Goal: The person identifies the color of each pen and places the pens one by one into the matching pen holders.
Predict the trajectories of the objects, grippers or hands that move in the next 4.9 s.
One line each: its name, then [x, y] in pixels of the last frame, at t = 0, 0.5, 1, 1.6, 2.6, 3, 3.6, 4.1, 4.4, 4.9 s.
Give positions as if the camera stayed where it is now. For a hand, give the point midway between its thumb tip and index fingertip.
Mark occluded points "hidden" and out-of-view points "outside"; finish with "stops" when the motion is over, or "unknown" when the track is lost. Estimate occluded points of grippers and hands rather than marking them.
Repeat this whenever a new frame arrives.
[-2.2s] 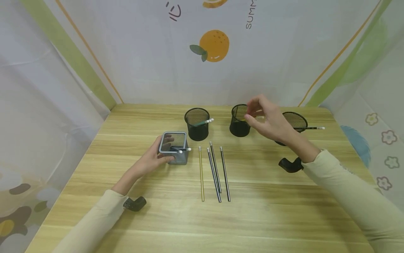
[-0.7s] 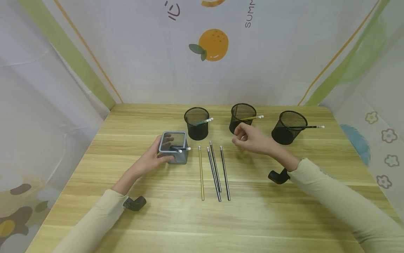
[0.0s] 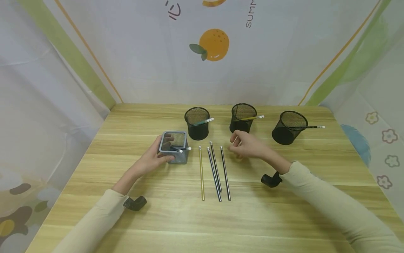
black pencil with white eraser: [225, 174] [225, 174] [225, 174] [227, 174] [230, 171] [233, 169] [240, 165] [244, 160] [244, 158] [245, 153]
right hand: [227, 146] [223, 152] [223, 159] [223, 161] [224, 158] [225, 156] [231, 151] [234, 145] [235, 143] [236, 138]

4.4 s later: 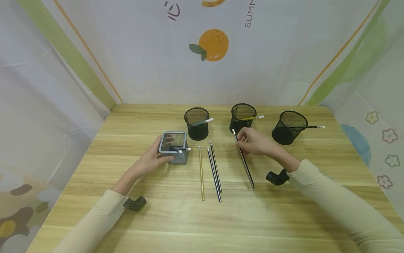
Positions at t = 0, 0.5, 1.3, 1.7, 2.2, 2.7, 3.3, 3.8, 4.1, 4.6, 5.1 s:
black pencil with white eraser: [244, 158] [245, 153] [249, 143] [252, 141] [255, 136] [261, 131] [270, 123] [288, 114] [299, 104] [311, 96] [308, 102]
right hand: [235, 143] [236, 138] [245, 129] [247, 127] [251, 122] [258, 117] [269, 110] [288, 100] [302, 92] [318, 83] [314, 89]

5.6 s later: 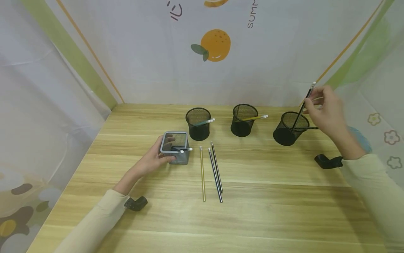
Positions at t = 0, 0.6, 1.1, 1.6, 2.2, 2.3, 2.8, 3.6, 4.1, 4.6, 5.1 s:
black pencil with white eraser: [302, 110] [296, 116] [288, 119] stops
right hand: [306, 97] [300, 103] [303, 98] [301, 97] [292, 104] [291, 104] [282, 111] [259, 126] [249, 134] [240, 140] [232, 143]

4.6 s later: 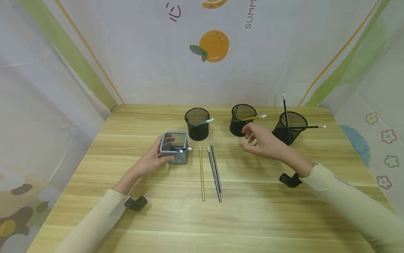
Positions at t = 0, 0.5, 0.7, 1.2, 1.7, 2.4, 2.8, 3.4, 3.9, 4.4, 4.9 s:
black pencil with white eraser: [216, 167] [216, 167] [216, 167] [216, 167] [216, 167] [216, 167] [220, 166] [221, 165] [223, 163] [222, 162] [225, 160]
right hand: [239, 140] [231, 143] [228, 144] [218, 146] [213, 150] [213, 152] [214, 152] [214, 152] [216, 151] [215, 148] [217, 144]

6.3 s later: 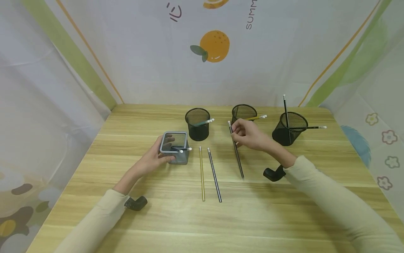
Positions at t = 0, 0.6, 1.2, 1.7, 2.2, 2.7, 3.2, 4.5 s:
black pencil with white eraser: [236, 149] [242, 141] [251, 137] [258, 132] [269, 126] [285, 114] [304, 100] [292, 112]
right hand: [230, 135] [238, 128] [249, 123] [257, 118] [269, 112] [287, 102] [308, 87] [297, 99]

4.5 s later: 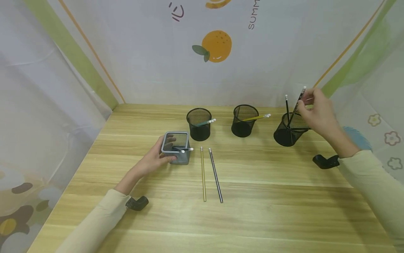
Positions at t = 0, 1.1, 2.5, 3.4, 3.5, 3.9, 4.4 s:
black pencil with white eraser: [295, 112] [290, 119] stops
right hand: [299, 99] [296, 97] [261, 123] [247, 138] [245, 139] [237, 144] [227, 148]

